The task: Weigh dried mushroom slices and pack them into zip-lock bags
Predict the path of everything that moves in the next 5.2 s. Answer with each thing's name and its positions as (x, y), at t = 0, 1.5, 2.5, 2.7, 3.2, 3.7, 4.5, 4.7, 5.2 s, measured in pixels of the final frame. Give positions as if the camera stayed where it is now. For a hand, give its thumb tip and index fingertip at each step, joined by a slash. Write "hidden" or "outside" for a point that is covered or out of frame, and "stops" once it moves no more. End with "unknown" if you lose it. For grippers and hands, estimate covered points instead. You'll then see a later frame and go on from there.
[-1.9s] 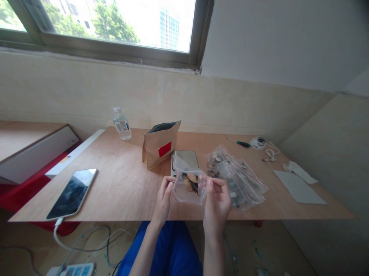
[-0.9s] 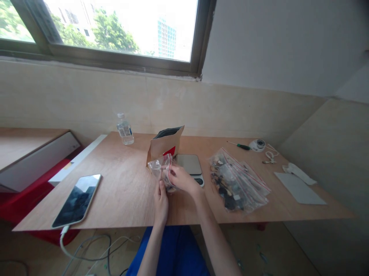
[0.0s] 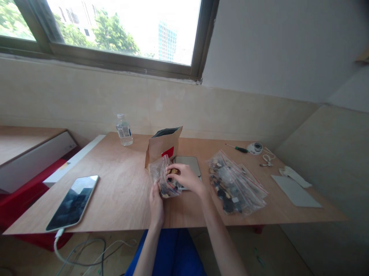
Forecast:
clear zip-lock bag with red seal: (165, 178) (165, 180) (162, 173) (161, 172) (153, 170) (151, 171) (154, 171) (153, 171) (158, 168)
handful of dark mushroom slices: hidden hidden (166, 178) (165, 178) (176, 145) hidden hidden hidden hidden
left hand: (156, 184)/(161, 177) (158, 188)/(164, 180) (163, 186)/(159, 177) (161, 186)/(158, 177) (156, 185)/(153, 180) (152, 185)/(150, 181) (153, 185)/(152, 180) (152, 185)/(151, 179) (157, 188)/(157, 176)
right hand: (168, 175)/(164, 173) (173, 139)/(166, 141) (167, 187)/(162, 179) (166, 184)/(162, 177) (175, 146)/(174, 138) (170, 137)/(161, 136) (158, 131)/(156, 133) (168, 131)/(163, 133) (166, 170)/(167, 168)

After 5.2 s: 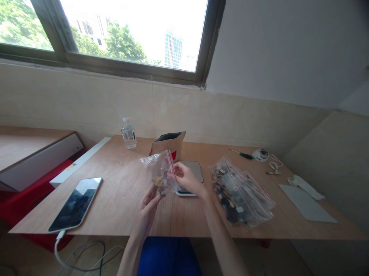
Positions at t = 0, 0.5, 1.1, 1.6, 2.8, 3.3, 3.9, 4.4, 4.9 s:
clear zip-lock bag with red seal: (160, 172) (168, 175) (169, 177) (171, 177) (159, 178) (135, 179) (137, 179) (159, 177) (171, 180)
tan dried mushroom slices: (157, 182) (165, 189) (167, 185) (169, 185) (178, 178) (177, 130) hidden hidden hidden
left hand: (159, 194)/(158, 181) (166, 200)/(164, 186) (164, 194)/(163, 190) (164, 194)/(161, 193) (147, 190)/(147, 188) (124, 192)/(123, 191) (126, 192)/(124, 191) (144, 194)/(143, 194) (157, 192)/(159, 185)
right hand: (168, 175)/(169, 173) (165, 184)/(165, 179) (164, 189)/(164, 185) (163, 190)/(162, 186) (175, 180)/(173, 175) (172, 132)/(169, 130) (171, 136)/(167, 132) (170, 165)/(165, 167) (182, 166)/(176, 171)

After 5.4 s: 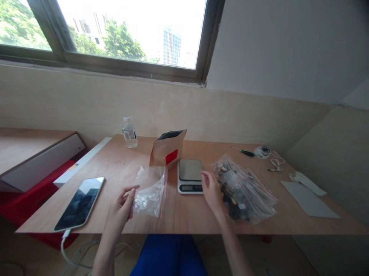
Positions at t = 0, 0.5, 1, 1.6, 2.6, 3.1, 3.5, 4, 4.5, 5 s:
clear zip-lock bag with red seal: (149, 191) (135, 202) stops
clear zip-lock bag of mushroom slices: (242, 195) (244, 193) (196, 187) (171, 193) (203, 193) (183, 197) (172, 192) stops
left hand: (137, 192)/(139, 190) (135, 196)/(130, 185) (195, 200)/(201, 203) (182, 196)/(186, 200) (183, 208)/(183, 223) (174, 196)/(180, 182) (163, 190)/(163, 179) (169, 188)/(173, 190) unknown
right hand: (204, 176)/(201, 174) (241, 189)/(246, 188) (203, 192)/(204, 194) (186, 200)/(182, 202) (222, 179)/(224, 180) (201, 176)/(201, 179) (185, 184)/(178, 180) (169, 192)/(163, 175) (168, 185)/(166, 179) (167, 185)/(167, 178)

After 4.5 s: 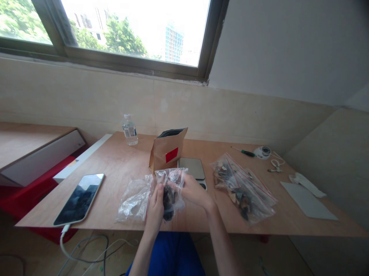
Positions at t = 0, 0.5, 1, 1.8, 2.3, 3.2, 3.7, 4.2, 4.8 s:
clear zip-lock bag of mushroom slices: (172, 189) (172, 189) (168, 188) (158, 187) (155, 186) (159, 187) (153, 188) (139, 189) (133, 191)
handful of tan and dark mushroom slices: hidden hidden (168, 185) (168, 171) (180, 120) (170, 133) hidden hidden hidden
small dark mushroom piece: hidden hidden hidden hidden hidden hidden (173, 173) (173, 173) (171, 161)
right hand: (168, 183)/(165, 177) (167, 182)/(167, 175) (166, 182)/(168, 174) (170, 172)/(172, 164) (183, 118)/(186, 114) (174, 133)/(165, 132) (169, 130)/(169, 131) (170, 130)/(171, 128) (173, 173)/(168, 173)

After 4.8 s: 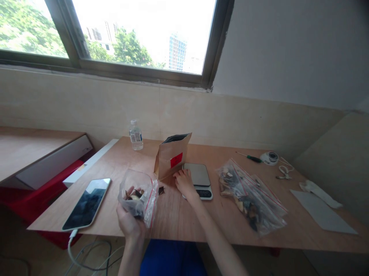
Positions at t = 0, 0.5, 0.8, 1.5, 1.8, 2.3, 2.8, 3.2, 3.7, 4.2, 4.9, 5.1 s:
clear zip-lock bag of mushroom slices: (139, 197) (139, 197) (139, 196) (139, 197) (138, 196) (139, 197) (138, 196) (139, 197) (142, 196) (143, 196) (144, 196) (150, 194)
small dark mushroom piece: (177, 167) (176, 152) (179, 134) hidden hidden hidden hidden hidden hidden hidden hidden hidden
dark dried mushroom slice: (161, 190) (161, 190) (161, 190) (161, 190) (163, 187) (164, 187) (164, 186) (166, 187) (173, 172) (175, 132) hidden hidden
left hand: (125, 198)/(133, 189) (126, 198)/(134, 189) (127, 198)/(135, 188) (126, 198)/(133, 188) (124, 197)/(132, 189) (126, 197)/(133, 188) (125, 197)/(132, 188) (126, 197)/(133, 188) (132, 195)/(139, 188) (132, 195)/(139, 188) (134, 194)/(141, 187) (138, 193)/(146, 185)
right hand: (177, 179)/(173, 178) (177, 149)/(173, 147) (181, 135)/(177, 132) (169, 179)/(166, 175) (161, 192)/(162, 183) (166, 190)/(165, 192) (162, 189)/(159, 186) (165, 190)/(162, 186) (171, 174)/(170, 167) (174, 133)/(173, 132) (187, 145)/(180, 144) (184, 146)/(177, 142)

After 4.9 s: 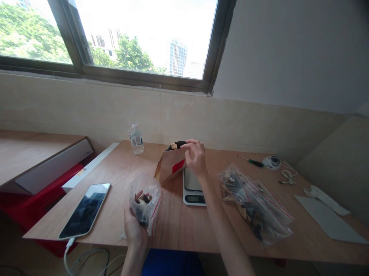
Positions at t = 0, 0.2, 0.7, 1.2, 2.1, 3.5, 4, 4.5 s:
clear zip-lock bag of mushroom slices: (145, 202) (151, 200) (150, 198) (162, 190) (168, 192) (153, 190) (161, 184) (174, 190)
clump of dark mushroom slices: hidden hidden hidden hidden hidden (148, 205) (160, 200) (164, 197)
left hand: (134, 200)/(141, 192) (139, 199)/(146, 191) (139, 197)/(147, 189) (160, 202)/(153, 189) (160, 198)/(160, 188) (144, 194)/(147, 187) (159, 203)/(155, 186) (163, 200)/(160, 187)
right hand: (188, 149)/(182, 149) (186, 151)/(179, 147) (185, 151)/(179, 147) (167, 186)/(162, 183) (165, 194)/(165, 189) (180, 146)/(175, 144) (176, 178)/(168, 181) (166, 195)/(162, 187)

